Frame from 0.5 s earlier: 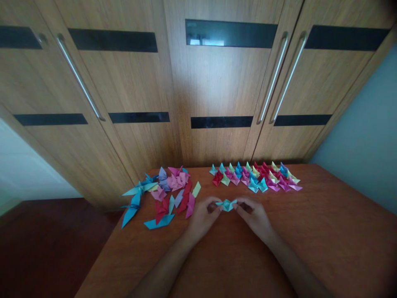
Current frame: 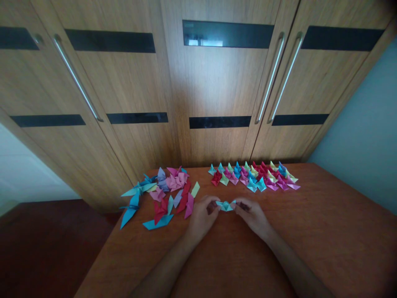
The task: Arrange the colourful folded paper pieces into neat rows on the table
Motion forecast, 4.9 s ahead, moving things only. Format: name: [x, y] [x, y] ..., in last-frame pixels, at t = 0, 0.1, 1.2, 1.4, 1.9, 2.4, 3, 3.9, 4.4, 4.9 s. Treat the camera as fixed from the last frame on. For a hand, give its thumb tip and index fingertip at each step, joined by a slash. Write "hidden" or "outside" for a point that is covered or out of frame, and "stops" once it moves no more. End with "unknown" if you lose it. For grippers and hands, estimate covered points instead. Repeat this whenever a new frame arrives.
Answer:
light blue paper boat: [226, 206] [226, 206] [245, 190] [244, 185] [243, 185] [244, 187] [241, 186] stops
pink paper boat: [181, 179] [181, 179] [181, 179] [181, 179] [181, 179] [181, 179] [181, 179] [182, 183] [182, 185] [196, 179]
left hand: [219, 208]/[221, 203] [218, 206]/[221, 201] [243, 194]/[246, 196] [244, 190]/[247, 192] [243, 189]/[246, 191] [244, 190]/[247, 190] [220, 176]/[222, 175] [186, 182]/[185, 179] [184, 179]/[187, 179] [194, 174]/[196, 174]
right hand: [233, 205]/[233, 210] [234, 203]/[234, 211] [255, 202]/[254, 206] [254, 201]/[254, 206] [254, 201]/[254, 206] [254, 202]/[254, 206] [241, 208]/[240, 213] [235, 212]/[234, 216] [235, 212]/[234, 216] [232, 211]/[230, 213]

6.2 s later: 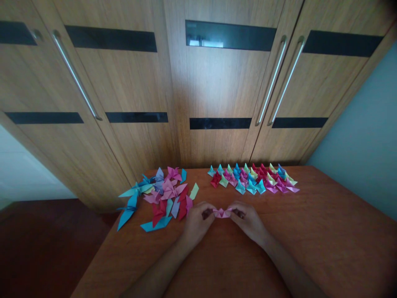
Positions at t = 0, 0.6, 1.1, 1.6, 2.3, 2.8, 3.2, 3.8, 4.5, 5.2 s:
pink paper boat: [222, 214] [225, 213] [231, 209] [232, 188] stops
left hand: [216, 213]/[219, 214] [218, 212]/[221, 210] [224, 215]/[229, 213] [235, 195]/[236, 196] [230, 193]/[234, 192] [234, 194]/[235, 192] [186, 201]/[187, 195] [173, 206]/[177, 197] [156, 191]/[159, 196] [151, 197]/[161, 190]
right hand: [228, 211]/[227, 216] [234, 206]/[231, 209] [240, 204]/[238, 208] [244, 204]/[244, 210] [244, 204]/[245, 210] [244, 204]/[244, 210] [242, 207]/[241, 212] [221, 210]/[220, 214] stops

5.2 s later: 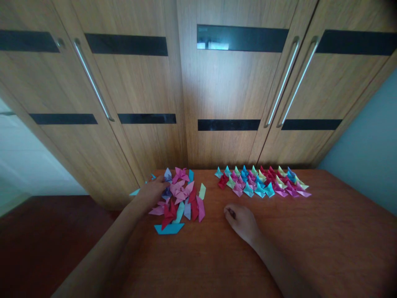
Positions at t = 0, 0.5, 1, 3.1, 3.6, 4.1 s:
lavender paper boat: [167, 190] hidden hidden [228, 193] [229, 189] [229, 188]
right hand: [229, 212]/[226, 215] [228, 212]/[226, 215] [228, 212]/[226, 215] [238, 206]/[237, 212] stops

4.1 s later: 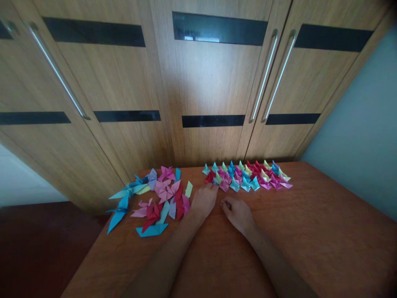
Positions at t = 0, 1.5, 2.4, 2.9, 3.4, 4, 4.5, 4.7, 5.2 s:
red paper crane: [153, 214] [153, 214] [150, 217] [203, 212] [221, 203] [221, 201] [218, 197] stops
left hand: [216, 191]/[216, 193] [199, 237]/[205, 241] [138, 228]/[140, 225] [189, 216]/[193, 216] [212, 201]/[215, 200] [213, 200]/[213, 203] [208, 201]/[210, 194] [207, 201]/[209, 194] [206, 211]/[211, 206]
right hand: [224, 203]/[223, 208] [203, 224]/[201, 232] [204, 225]/[199, 229] [223, 203]/[212, 203] [229, 201]/[227, 200] [233, 197]/[233, 197] [232, 195]/[231, 196] [234, 196]/[232, 195] [220, 201]/[225, 205]

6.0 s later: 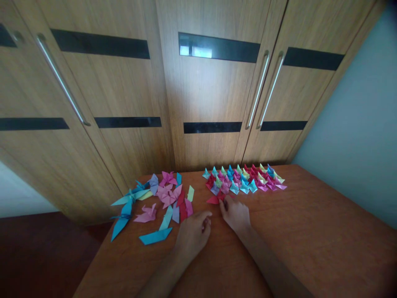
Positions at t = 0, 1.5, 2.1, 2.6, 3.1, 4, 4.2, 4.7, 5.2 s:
pink paper crane: [147, 215] [150, 218] [207, 215] [208, 220] [210, 218] [209, 218] [210, 220] [214, 219] [215, 225]
left hand: [207, 223]/[213, 216] [148, 207]/[149, 206] [202, 212]/[207, 209] [203, 214]/[208, 212] [208, 217]/[213, 211] [205, 223]/[210, 223] [207, 219]/[209, 227] [208, 220]/[210, 223] [203, 228]/[204, 230]
right hand: [222, 201]/[225, 205] [221, 212]/[226, 221] [208, 225]/[210, 226] [213, 224]/[210, 221] [215, 220]/[210, 220] [217, 215]/[213, 217] [214, 216]/[213, 219] [222, 214]/[219, 215] [232, 216]/[230, 223]

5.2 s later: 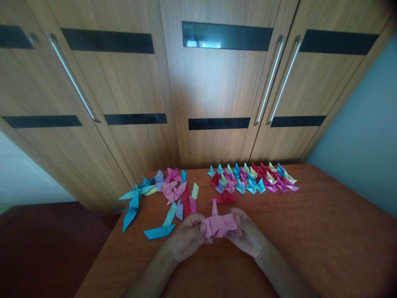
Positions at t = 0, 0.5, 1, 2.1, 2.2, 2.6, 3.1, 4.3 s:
pink paper crane: [217, 225] [212, 220] [215, 216] [248, 190] [252, 191] [245, 195] stops
left hand: [204, 228]/[206, 229] [198, 222]/[201, 225] [207, 219]/[212, 224] [210, 216]/[214, 222] [211, 217]/[215, 222] [212, 218]/[216, 224] [213, 219]/[216, 224] [195, 201]/[200, 202]
right hand: [236, 217]/[234, 223] [232, 215]/[235, 225] [219, 214]/[218, 223] [253, 196]/[255, 201] [258, 196]/[260, 200] [251, 198]/[251, 199] [248, 200]/[250, 202] [233, 205]/[233, 212]

